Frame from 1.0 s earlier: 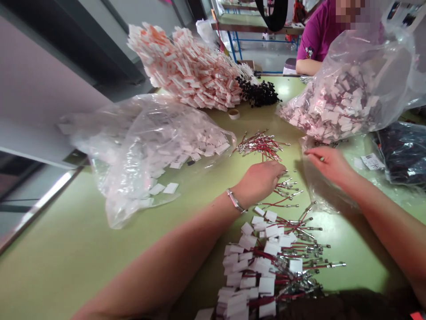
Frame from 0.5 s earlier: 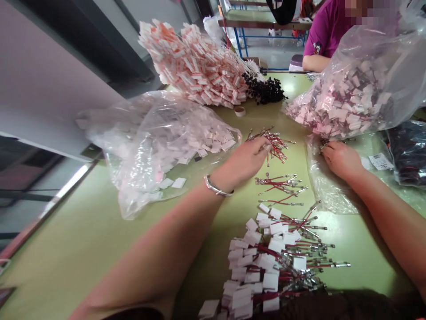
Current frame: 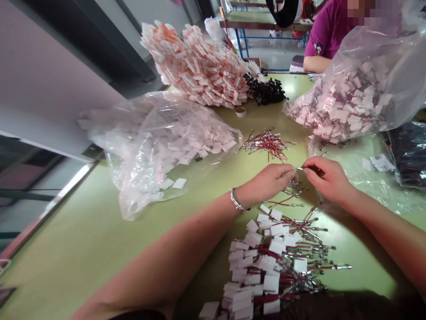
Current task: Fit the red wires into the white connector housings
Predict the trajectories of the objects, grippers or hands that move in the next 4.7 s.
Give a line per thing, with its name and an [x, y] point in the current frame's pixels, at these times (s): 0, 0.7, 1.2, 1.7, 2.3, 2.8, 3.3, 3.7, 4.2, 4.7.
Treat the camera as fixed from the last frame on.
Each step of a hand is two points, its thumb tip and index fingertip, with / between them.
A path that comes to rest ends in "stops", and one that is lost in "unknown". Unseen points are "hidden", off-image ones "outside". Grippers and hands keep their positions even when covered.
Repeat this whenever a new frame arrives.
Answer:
red wire with metal terminals: [295, 170] [296, 175] [289, 182] hidden hidden hidden hidden hidden hidden hidden
white connector housing: hidden hidden hidden hidden hidden hidden hidden hidden [243, 157] [257, 173]
left hand: [294, 174]/[294, 184] [291, 180]/[288, 187] [288, 200]/[282, 186] [285, 183]/[279, 182] [270, 144]/[276, 138] [194, 160]/[200, 163] unknown
right hand: [307, 170]/[304, 171] [303, 178]/[302, 182] [302, 182]/[302, 186] [314, 170]/[309, 173] [327, 157]/[324, 160] [279, 172]/[284, 175] [283, 173]/[285, 178] [287, 167]/[289, 171] [282, 175]/[284, 179] [275, 182]/[277, 187]

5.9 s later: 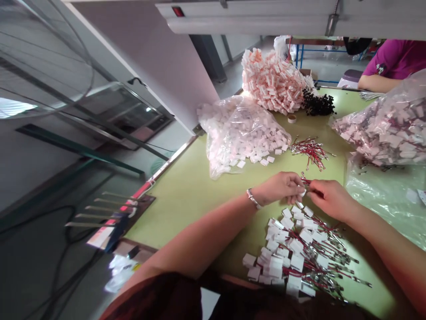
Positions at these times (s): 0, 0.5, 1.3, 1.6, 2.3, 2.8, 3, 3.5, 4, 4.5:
white connector housing: [302, 192] [299, 202] [299, 202] [299, 202] [299, 202] hidden hidden hidden hidden hidden
white connector housing: hidden [272, 160] [295, 172] [295, 174] [300, 188] [299, 202] stops
red wire with metal terminals: hidden [306, 179] [308, 176] [308, 179] [308, 187] [310, 207] hidden hidden hidden hidden
white connector housing: hidden hidden hidden hidden hidden hidden [265, 159] [283, 165] [293, 176] [298, 183]
red wire with metal terminals: hidden hidden hidden hidden hidden hidden [308, 180] [312, 172] [305, 179] [307, 188]
left hand: [306, 189]/[302, 189] [271, 161]/[273, 161] [298, 176]/[299, 171] [298, 179]/[300, 174] [303, 193]/[306, 190] [272, 156]/[262, 164] [270, 162]/[261, 162] [283, 169]/[287, 164] [296, 179]/[299, 173] [299, 187]/[303, 181]
right hand: [310, 193]/[310, 199] [311, 178]/[312, 183] [314, 177]/[309, 179] [312, 181]/[308, 187] [308, 190]/[308, 195] [305, 198]/[307, 207] [315, 182]/[316, 185] [317, 175]/[312, 179] [309, 185]/[309, 194] [307, 191]/[311, 200]

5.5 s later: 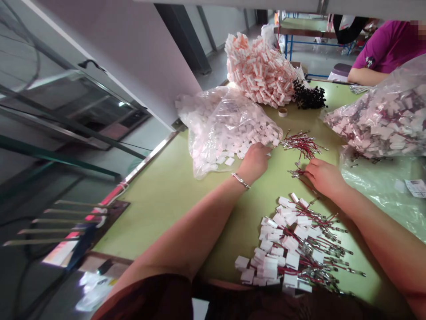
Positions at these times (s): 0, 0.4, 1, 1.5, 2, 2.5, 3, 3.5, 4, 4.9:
white connector housing: [268, 154] [267, 156] [287, 168] [291, 167] [294, 175] [285, 195] [282, 192] [282, 192] [282, 192] hidden
red wire with metal terminals: [302, 172] [303, 171] [299, 174] [301, 173] [302, 178] [299, 197] hidden hidden hidden hidden
white connector housing: hidden hidden hidden hidden hidden hidden [253, 153] [285, 164] [287, 169] [291, 187]
red wire with metal terminals: hidden hidden hidden hidden hidden hidden [302, 170] [300, 171] [297, 174] [298, 186]
left hand: [268, 156]/[272, 154] [270, 158]/[269, 156] [287, 164]/[291, 163] [291, 167]/[291, 165] [296, 177]/[295, 174] [256, 149]/[248, 156] [250, 157]/[255, 154] [285, 166]/[287, 162] [287, 171]/[292, 166] [298, 189]/[296, 187]
right hand: [307, 172]/[307, 176] [308, 170]/[306, 176] [303, 179]/[303, 184] [304, 179]/[305, 185] [302, 181]/[304, 187] [294, 196]/[295, 200] [308, 170]/[308, 173] [307, 173]/[306, 176] [302, 180]/[302, 187] [298, 188]/[302, 196]

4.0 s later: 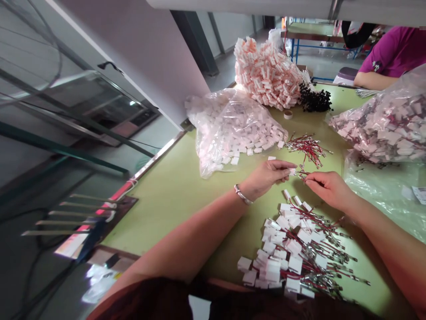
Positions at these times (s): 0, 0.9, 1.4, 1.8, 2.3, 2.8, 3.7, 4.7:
white connector housing: [292, 172] [295, 189] [296, 186] [295, 189] hidden hidden hidden hidden
red wire with metal terminals: [302, 177] [302, 189] [303, 187] [310, 200] hidden hidden hidden hidden
white connector housing: [272, 158] [272, 158] [272, 158] [272, 158] [273, 161] [292, 167] [298, 171] [294, 182]
red wire with metal terminals: hidden hidden hidden [311, 174] [312, 171] [303, 178] [308, 177] [303, 185]
left hand: [292, 174]/[296, 169] [302, 191]/[300, 190] [299, 186]/[300, 184] [297, 182]/[297, 188] [273, 163]/[279, 158] [293, 162]/[291, 167] [299, 174]/[297, 168] [292, 183]/[293, 183]
right hand: [307, 183]/[307, 190] [302, 191]/[306, 199] [302, 192]/[305, 200] [317, 172]/[317, 176] [316, 171]/[315, 173] [305, 181]/[309, 191] [308, 179]/[312, 187] [308, 184]/[308, 187]

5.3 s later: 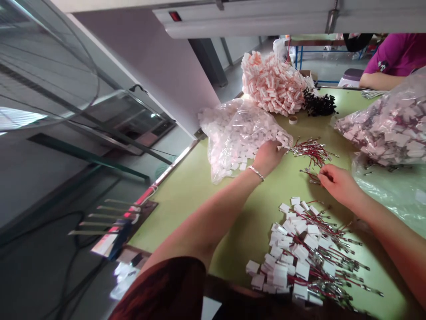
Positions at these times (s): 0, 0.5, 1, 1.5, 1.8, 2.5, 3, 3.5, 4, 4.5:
white connector housing: [280, 148] [287, 155] [300, 174] [302, 181] [305, 185] [292, 200] stops
red wire with metal terminals: [314, 174] [315, 175] [312, 178] [312, 186] [312, 187] hidden hidden hidden hidden hidden
white connector housing: hidden hidden hidden hidden hidden hidden [264, 150] [296, 172] [299, 177] [301, 180]
red wire with metal terminals: hidden hidden hidden hidden hidden hidden [317, 172] [312, 179] stops
left hand: [285, 151]/[282, 149] [290, 160]/[290, 153] [301, 177]/[302, 171] [303, 183]/[307, 177] [308, 189]/[311, 183] [264, 157]/[266, 157] [264, 153]/[267, 152] [294, 170]/[298, 168] [300, 174]/[298, 176] [304, 178]/[302, 179]
right hand: [318, 177]/[320, 181] [320, 178]/[320, 184] [314, 184]/[316, 191] [313, 189]/[315, 196] [312, 189]/[316, 197] [324, 175]/[322, 179] [320, 174]/[319, 176] [313, 181]/[314, 187] stops

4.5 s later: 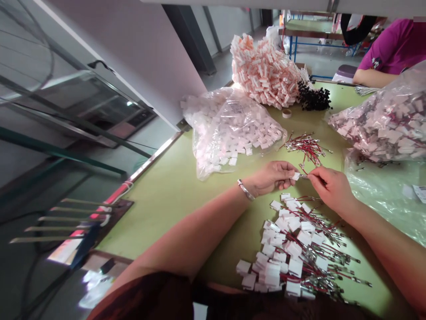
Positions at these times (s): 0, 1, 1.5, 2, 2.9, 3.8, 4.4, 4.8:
white connector housing: [296, 176] [290, 191] hidden hidden hidden hidden hidden hidden
red wire with metal terminals: [306, 176] [304, 195] hidden hidden hidden hidden hidden hidden
white connector housing: hidden hidden [263, 144] [296, 172] [303, 174] [297, 179] stops
red wire with metal terminals: hidden hidden [312, 172] [305, 178] [310, 177] [313, 194] [313, 194] hidden
white connector housing: hidden hidden hidden hidden hidden hidden [265, 155] [291, 169]
red wire with metal terminals: hidden hidden hidden hidden hidden [308, 166] [313, 169] [305, 178]
left hand: [298, 174]/[297, 175] [252, 150]/[250, 148] [269, 149]/[267, 148] [296, 167]/[302, 167] [303, 174]/[303, 172] [236, 158]/[241, 156] [265, 159]/[268, 159] [292, 168]/[293, 166]
right hand: [310, 177]/[310, 182] [317, 174]/[318, 179] [315, 176]/[315, 178] [307, 180]/[309, 185] [306, 180]/[313, 191] [311, 171]/[313, 173] [316, 172]/[314, 174] [307, 179]/[304, 183]

